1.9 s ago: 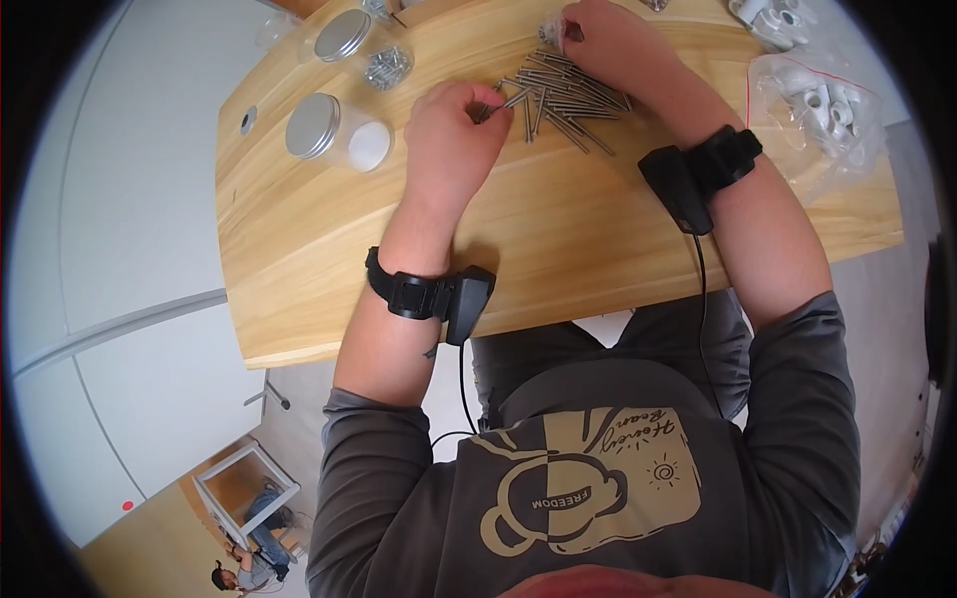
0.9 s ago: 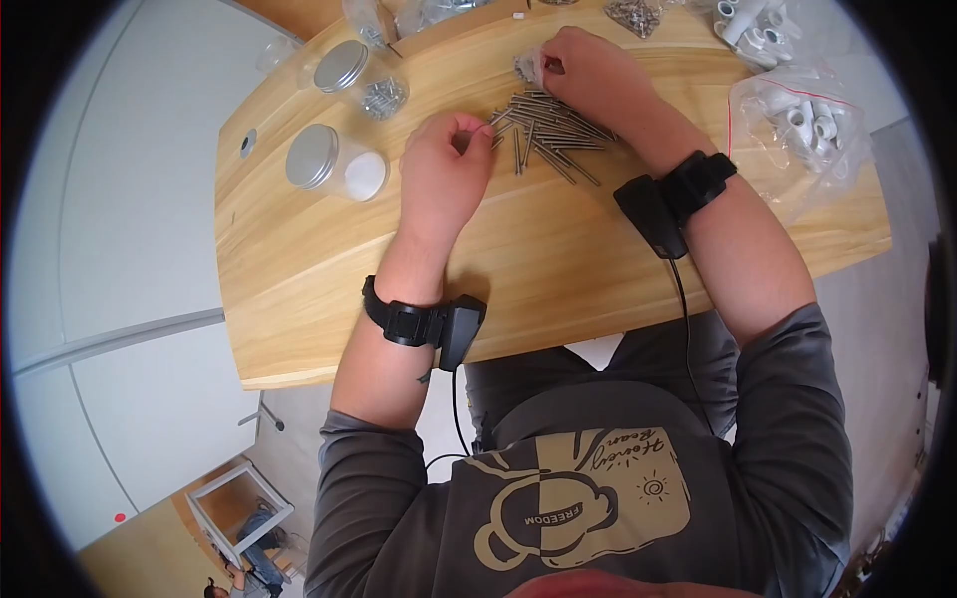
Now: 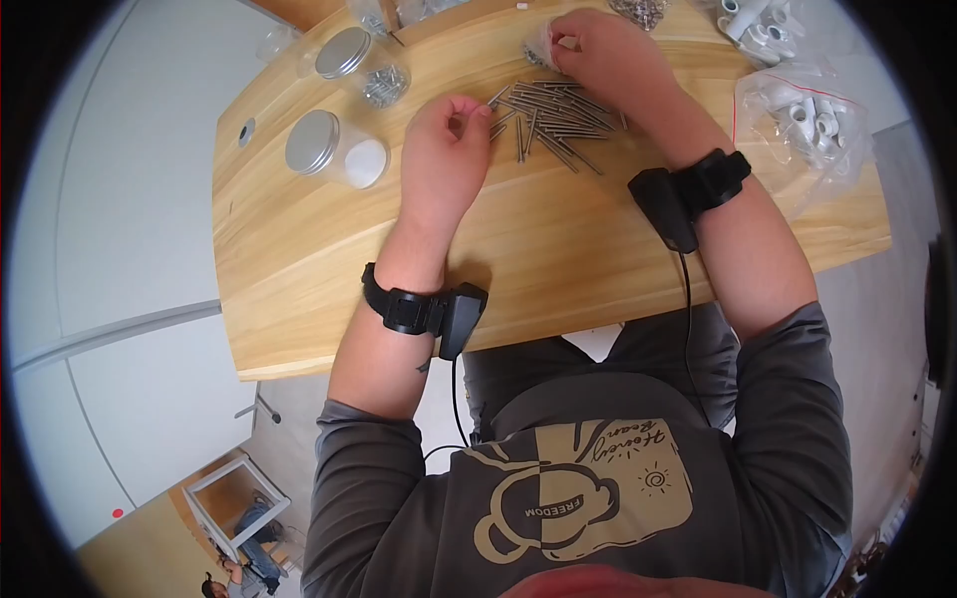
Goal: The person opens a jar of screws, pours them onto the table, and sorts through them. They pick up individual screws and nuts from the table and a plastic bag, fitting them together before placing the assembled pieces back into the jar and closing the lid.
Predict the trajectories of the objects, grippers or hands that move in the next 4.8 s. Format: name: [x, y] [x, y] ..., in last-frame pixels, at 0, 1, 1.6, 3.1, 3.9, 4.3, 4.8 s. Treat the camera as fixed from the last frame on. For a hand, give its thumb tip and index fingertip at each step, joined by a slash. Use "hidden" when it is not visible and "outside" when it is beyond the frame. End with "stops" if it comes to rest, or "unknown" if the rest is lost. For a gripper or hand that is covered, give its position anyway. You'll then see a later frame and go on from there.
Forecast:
long steel screw: [492, 102] [479, 75] [477, 78] [480, 82] [490, 80] [478, 77] [476, 77]
small plastic bag of nuts: [538, 49] [534, 89] stops
left hand: [484, 110]/[477, 115] [470, 95]/[474, 94] [469, 95]/[476, 92] [472, 97]/[488, 90] [479, 99]/[498, 94] [469, 96]/[491, 92] [467, 94]/[488, 92]
right hand: [552, 38]/[564, 38] [510, 63]/[506, 57] [497, 69]/[492, 64] [502, 78]/[502, 63] [501, 94]/[513, 77] [500, 95]/[485, 55] [500, 98]/[485, 61]

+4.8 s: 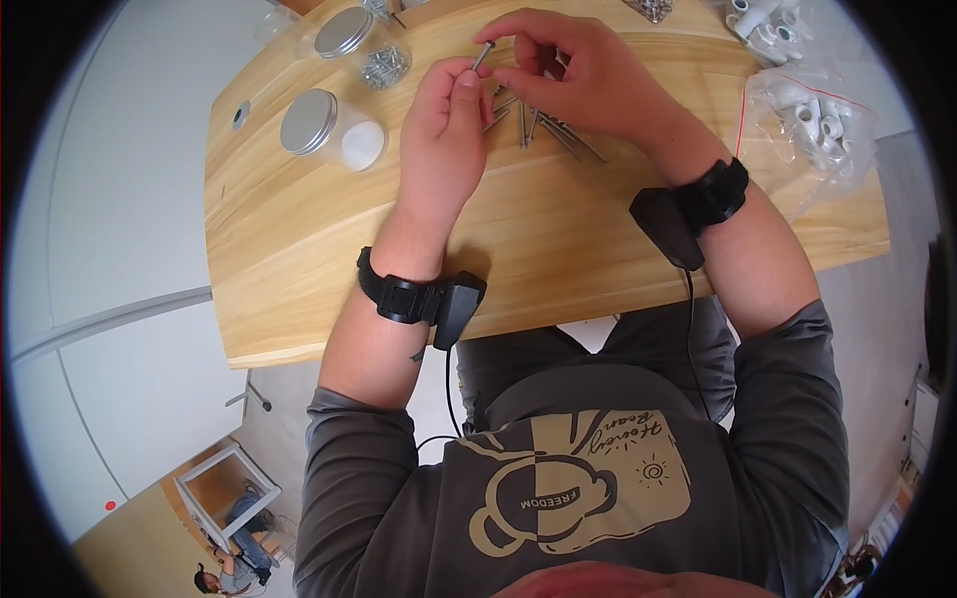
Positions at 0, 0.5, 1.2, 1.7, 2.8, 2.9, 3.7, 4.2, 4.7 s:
long steel screw: [480, 58] [478, 60] [471, 81] [472, 97] [487, 89] [487, 89] [487, 89] [487, 89] hidden
small steel nut: [490, 45] [487, 48] [482, 69] [483, 82] [491, 85] [491, 85] [491, 85] [491, 85] hidden
small plastic bag of nuts: [540, 72] [540, 72] [540, 72] [570, 42] [566, 39] [566, 39] [568, 51] [570, 61] [568, 60]
left hand: [471, 75]/[491, 75] [469, 74]/[488, 76] [464, 94]/[458, 89] [477, 103]/[468, 97] [487, 115]/[484, 108] [489, 114]/[487, 108] [489, 113]/[482, 106] [501, 111]/[487, 111] [499, 104]/[489, 109]
right hand: [505, 79]/[491, 42] [523, 58]/[535, 60] [545, 44]/[551, 27] [581, 34]/[579, 35] [575, 41]/[585, 41] [577, 42]/[584, 41] [583, 45]/[589, 46] [571, 31]/[577, 32] [548, 10]/[557, 5]

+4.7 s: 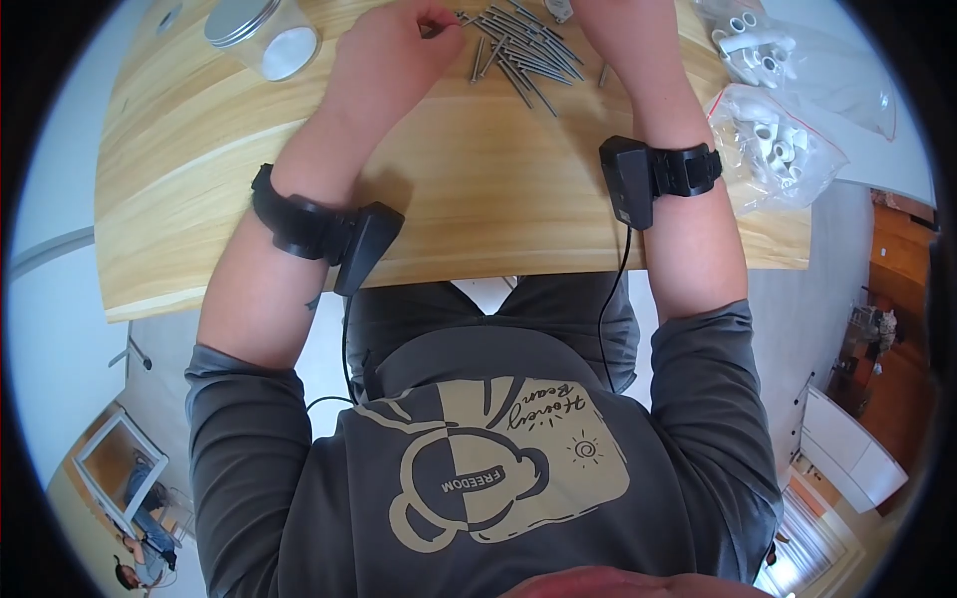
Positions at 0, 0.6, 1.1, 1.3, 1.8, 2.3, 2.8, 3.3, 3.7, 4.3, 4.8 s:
long steel screw: [464, 22] outside outside outside outside [480, 2] outside [476, 2] [462, 5] [461, 1] [455, 7]
left hand: [464, 31]/[449, 34] [458, 12]/outside [465, 10]/outside [465, 12]/[468, 1] [472, 10]/outside [470, 14]/outside [465, 9]/outside [461, 12]/[470, 6] [461, 6]/[472, 4] [464, 2]/[472, 2] [469, 6]/[477, 6]
right hand: outside outside outside outside [501, 2]/outside [502, 6]/outside [498, 5]/outside [494, 6]/outside [497, 6]/outside [489, 2]/outside [487, 2]/[512, 18]

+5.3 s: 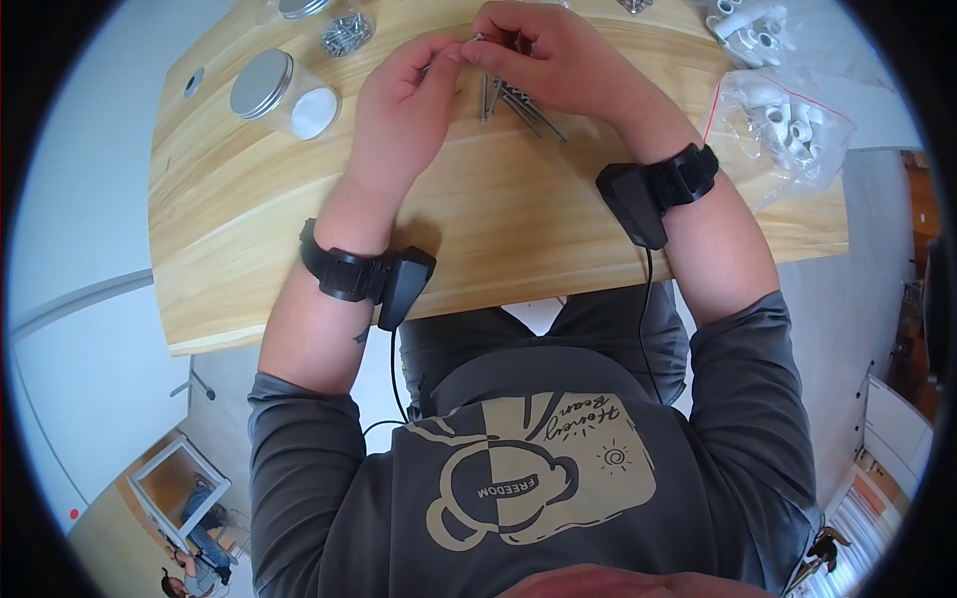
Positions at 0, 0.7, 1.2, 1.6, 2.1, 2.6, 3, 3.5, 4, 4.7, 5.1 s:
right hand: [470, 56]/[502, 62] [477, 43]/[477, 50] [477, 42]/[476, 44] [474, 46]/[466, 39] [475, 37]/[460, 30] [471, 32]/[455, 30] [476, 30]/[456, 30] [475, 35]/[455, 39] [471, 35]/[454, 37] [479, 48]/[475, 39] [477, 47]/[488, 43]

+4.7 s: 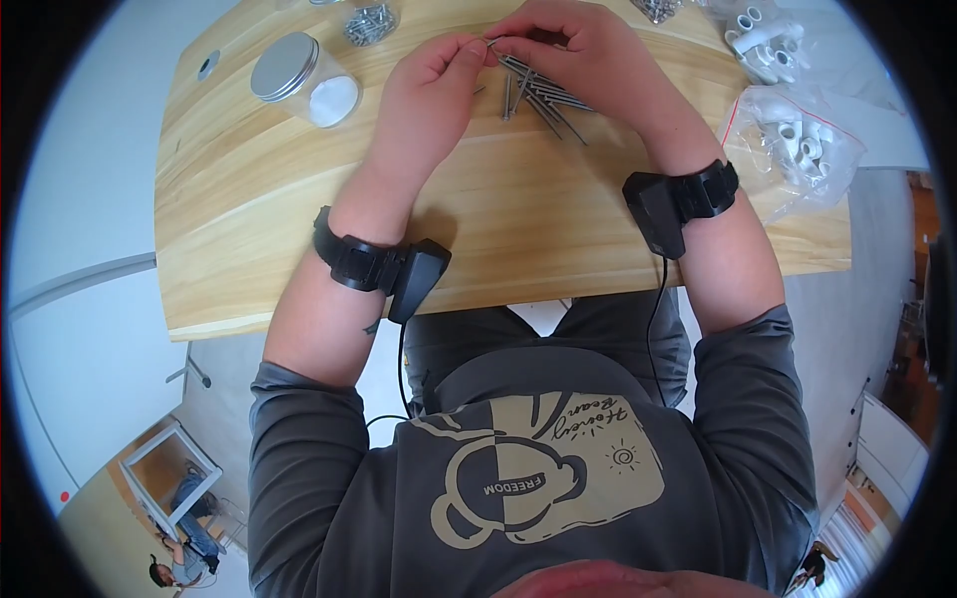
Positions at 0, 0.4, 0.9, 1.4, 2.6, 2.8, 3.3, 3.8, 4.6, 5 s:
long steel screw: [487, 43] [479, 50] [489, 41] [472, 57] [474, 33] [473, 34] [454, 34] [458, 60] [474, 58] [474, 58]
small steel nut: [495, 40] [498, 38] [502, 35] hidden [483, 30] [480, 30] [461, 29] [472, 57] stops
small plastic bag of nuts: hidden hidden [581, 1] [581, 1] [581, 1] [581, 1] [570, 9] [571, 30] [572, 21] [572, 16]
left hand: [476, 48]/[492, 58] [483, 49]/[493, 54] [472, 47]/[487, 53] [486, 55]/[498, 58] [461, 38]/[483, 52] [461, 39]/[480, 52] [450, 38]/[453, 45] [454, 64]/[445, 57] [477, 90]/[465, 88] [483, 93]/[471, 91]
right hand: [507, 47]/[503, 38] [506, 46]/[516, 43] [500, 51]/[527, 52] [506, 61]/[510, 57] [508, 64]/outside [517, 54]/[513, 35] [573, 9]/[572, 6] [582, 26]/[581, 31] [585, 17]/[589, 24] outside

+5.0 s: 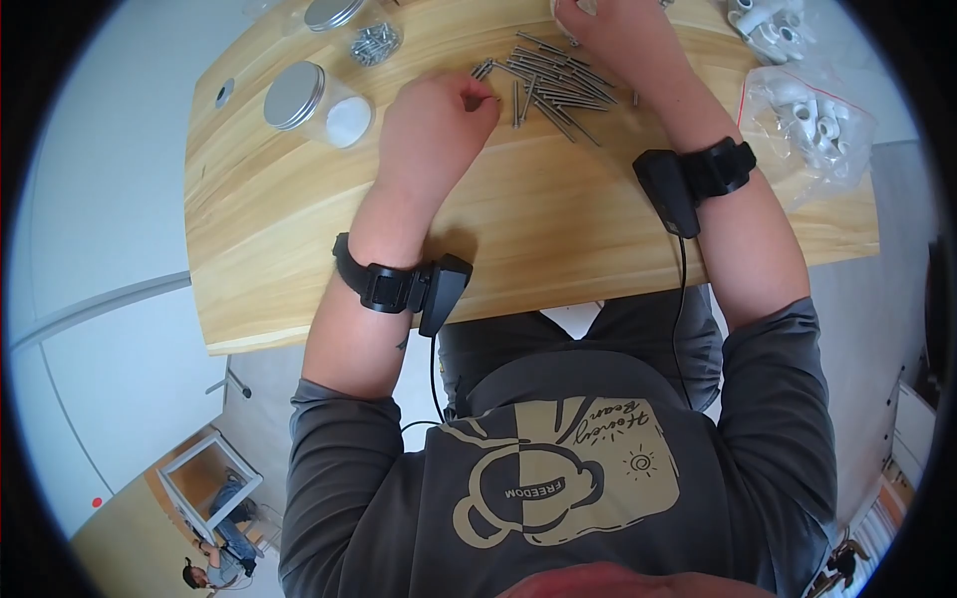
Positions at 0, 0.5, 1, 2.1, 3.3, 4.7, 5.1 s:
long steel screw: [477, 99] [483, 55] [484, 46] [472, 58] [469, 52] [454, 59] [443, 84]
small steel nut: hidden [528, 10] [490, 41] [480, 53] [478, 46] [461, 53] hidden
left hand: [492, 103]/[481, 102] [489, 62]/[486, 61] [484, 51]/[492, 47] [478, 63]/[469, 50] [465, 60]/[453, 66] [452, 63]/[448, 46] [462, 80]/[459, 62]
right hand: outside [538, 9]/[548, 5] [504, 46]/[495, 34] [496, 55]/[495, 52] [496, 74]/[479, 37] [577, 4]/[583, 6] [585, 18]/[583, 21]

